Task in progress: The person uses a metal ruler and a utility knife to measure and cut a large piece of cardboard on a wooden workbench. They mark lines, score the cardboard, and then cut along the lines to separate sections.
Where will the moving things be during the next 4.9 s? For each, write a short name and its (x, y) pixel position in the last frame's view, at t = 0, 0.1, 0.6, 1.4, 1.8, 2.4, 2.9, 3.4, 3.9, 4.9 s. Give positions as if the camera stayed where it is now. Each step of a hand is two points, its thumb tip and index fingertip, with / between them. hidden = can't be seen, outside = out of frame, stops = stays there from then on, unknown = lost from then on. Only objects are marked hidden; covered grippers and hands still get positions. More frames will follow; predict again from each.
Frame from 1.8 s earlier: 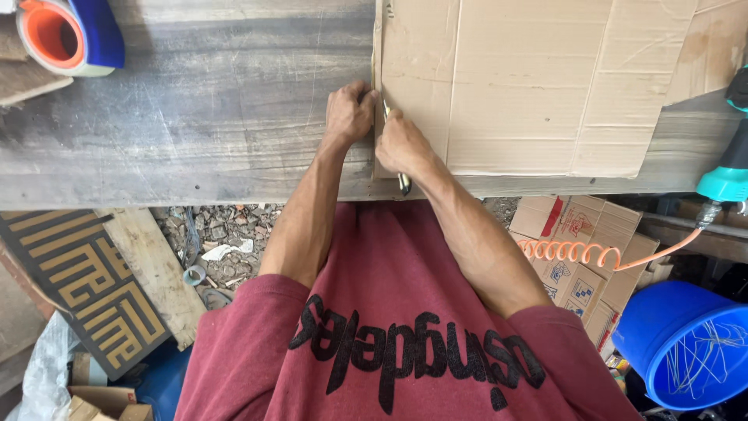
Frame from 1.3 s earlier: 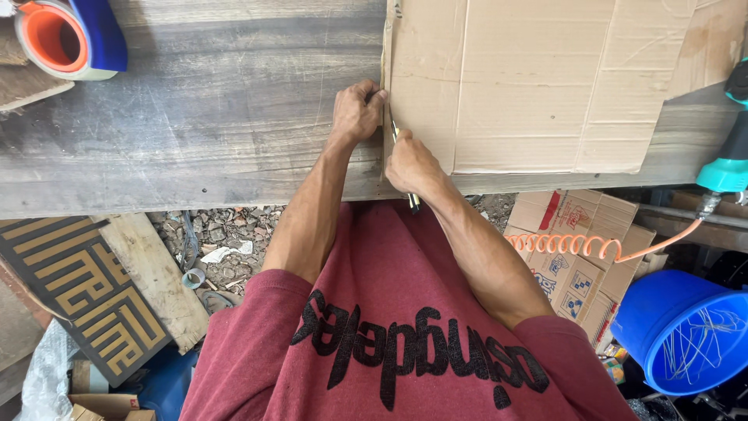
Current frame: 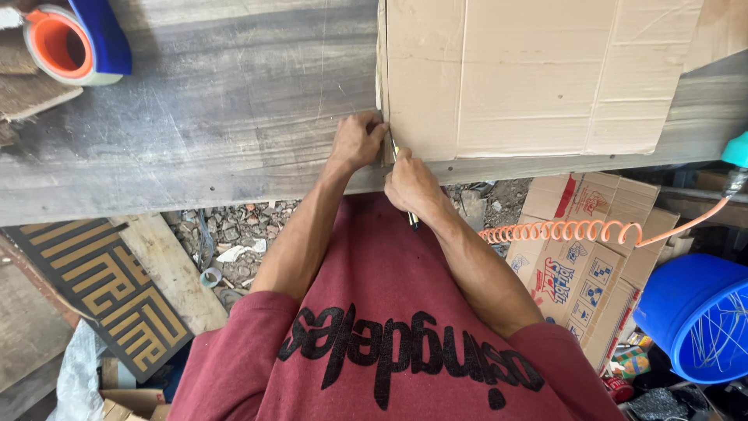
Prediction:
yellow and black utility knife: (401, 175) (401, 176) (398, 173) (389, 191) (395, 205) (404, 141) (387, 131) (390, 135) (415, 124) (461, 124)
large flattened cardboard box: (532, 75) (532, 78) (530, 84) (523, 90) (521, 82) (527, 60) (533, 53) (530, 59) (532, 46) (574, 46)
thin cardboard strip: (381, 72) (381, 77) (379, 80) (374, 86) (364, 63) (343, 89) (274, 182) hidden hidden hidden
left hand: (387, 127)/(384, 130) (387, 127)/(384, 129) (382, 124)/(381, 126) (377, 126)/(378, 125) (365, 91)/(368, 97) (322, 145)/(324, 137) (286, 160)/(290, 136) (346, 167)/(336, 155) (383, 95)/(372, 84) (438, 33)/(420, 32)
right hand: (396, 173)/(402, 167) (395, 173)/(401, 168) (394, 169)/(398, 165) (387, 191)/(394, 185) (390, 203)/(396, 196) (387, 150)/(398, 148) (373, 150)/(383, 141) (380, 154)/(387, 147) (411, 139)/(415, 131) (455, 131)/(454, 126)

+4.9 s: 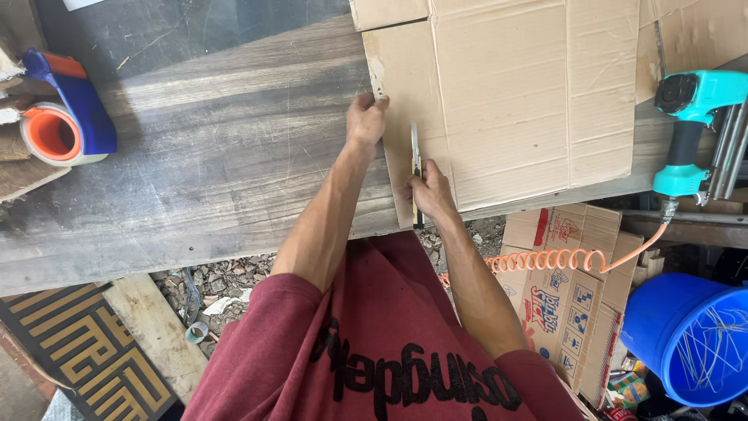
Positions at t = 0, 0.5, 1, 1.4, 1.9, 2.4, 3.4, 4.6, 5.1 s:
yellow and black utility knife: (416, 172) (424, 127) (397, 125) (408, 129) (392, 145) (375, 35) (361, 39) (361, 45) (358, 47)
large flattened cardboard box: (508, 99) (503, 105) (498, 104) (505, 106) (487, 105) (479, 61) (466, 19) (470, 22) (468, 25)
left hand: (388, 98)/(374, 96) (406, 174)/(404, 175) (405, 196)/(404, 193) (407, 217)/(405, 213) (355, 96)/(333, 87) (328, 11)/(330, 15) (323, 5)/(327, 14) stops
right hand: (412, 178)/(411, 174) (413, 138)/(424, 128) (389, 142)/(394, 121) (389, 131)/(410, 139) (378, 153)/(395, 151) (380, 38)/(374, 22) (340, 27)/(347, 14) (344, 30)/(350, 20) (341, 28)/(346, 21)

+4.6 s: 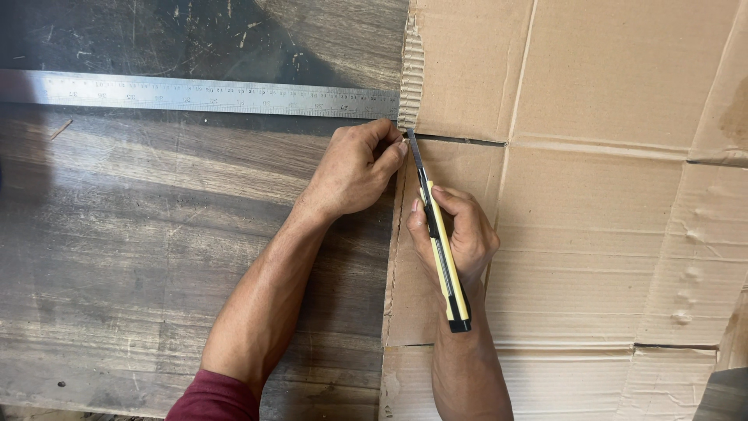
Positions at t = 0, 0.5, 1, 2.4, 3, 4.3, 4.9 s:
yellow and black utility knife: (437, 234) (432, 236) (429, 237) (420, 230) (400, 210) (411, 214) (411, 244)
large flattened cardboard box: (579, 228) (576, 230) (568, 255) (588, 253) (585, 259) (583, 287) (584, 283)
left hand: (397, 143)/(401, 152) (396, 144)/(399, 153) (400, 149)/(390, 164) (402, 149)/(398, 153) (400, 131)/(399, 133) (399, 136)/(396, 140) (391, 144)/(391, 149)
right hand: (420, 200)/(435, 193) (416, 197)/(430, 193) (410, 204)/(427, 199) (408, 190)/(416, 187) (418, 195)/(397, 169) (407, 199)/(410, 154) (407, 231)/(405, 187)

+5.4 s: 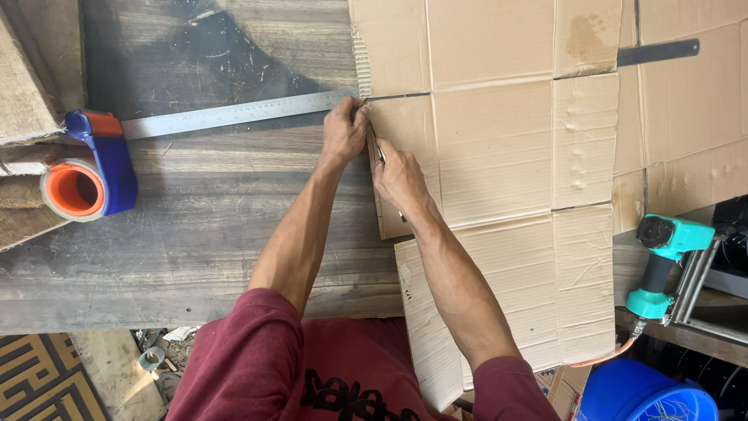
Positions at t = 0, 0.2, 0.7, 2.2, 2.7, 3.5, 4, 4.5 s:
yellow and black utility knife: (383, 166) (382, 165) (382, 160) (387, 209) (387, 215) (390, 219) (389, 212) (390, 212)
left hand: (360, 109)/(363, 110) (365, 126)/(364, 124) (372, 128)/(371, 131) (364, 125)/(365, 129) (373, 172)/(372, 175) (361, 153)/(359, 154) (370, 164)/(361, 147) (372, 169)/(371, 162)
right hand: (381, 164)/(376, 143) (379, 163)/(375, 140) (384, 159)/(378, 134) (382, 208)/(375, 188) (381, 210)/(377, 187) (384, 223)/(380, 200) (383, 210)/(379, 185) (385, 212)/(382, 187)

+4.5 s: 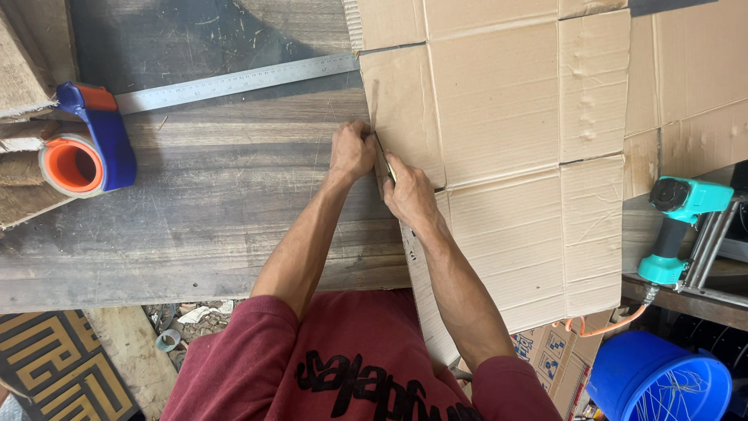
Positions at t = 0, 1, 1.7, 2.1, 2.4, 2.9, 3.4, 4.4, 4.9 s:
yellow and black utility knife: (393, 178) (385, 174) (384, 174) (387, 179) (391, 178) (394, 183) (394, 189) (396, 193) (399, 198)
left hand: (373, 137)/(373, 130) (373, 140)/(373, 147) (369, 141)/(370, 144) (370, 126)/(372, 126) (373, 151)/(371, 151) (373, 140)/(359, 122) (373, 153)/(374, 155) (373, 162)/(375, 166) (377, 163)/(376, 168)
right hand: (388, 178)/(383, 153) (381, 174)/(376, 149) (382, 176)/(375, 152) (385, 182)/(380, 161) (384, 178)/(379, 156) (387, 182)/(383, 155) (387, 188)/(382, 164) (393, 196)/(386, 173) (396, 200)/(387, 180)

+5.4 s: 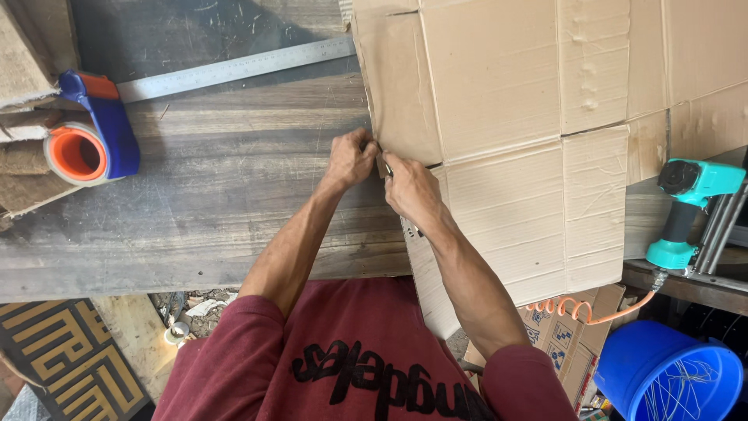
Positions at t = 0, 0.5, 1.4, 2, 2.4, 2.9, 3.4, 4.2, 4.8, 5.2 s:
yellow and black utility knife: (396, 185) (402, 198) (399, 189) (400, 195) (398, 192) (410, 199) (399, 183) (408, 170) (399, 191) (402, 181)
thin cardboard strip: (368, 103) (365, 99) (367, 95) (367, 93) (368, 93) (337, 63) (360, 116) (408, 112) (362, 127) (147, 307)
left hand: (375, 148)/(375, 151) (371, 139)/(373, 144) (379, 158)/(378, 161) (378, 157)/(378, 161) (382, 158)/(381, 161) (363, 124)/(362, 129) (368, 183)/(367, 176) (379, 179)/(377, 171) (352, 162)/(356, 142) (305, 201)/(301, 175)
right hand: (393, 182)/(384, 162) (397, 186)/(387, 166) (393, 183)/(384, 160) (394, 191)/(384, 170) (395, 188)/(387, 172) (405, 201)/(400, 179) (406, 174)/(396, 158) (394, 171)/(395, 160) (380, 188)/(382, 179) (386, 171)/(386, 165)

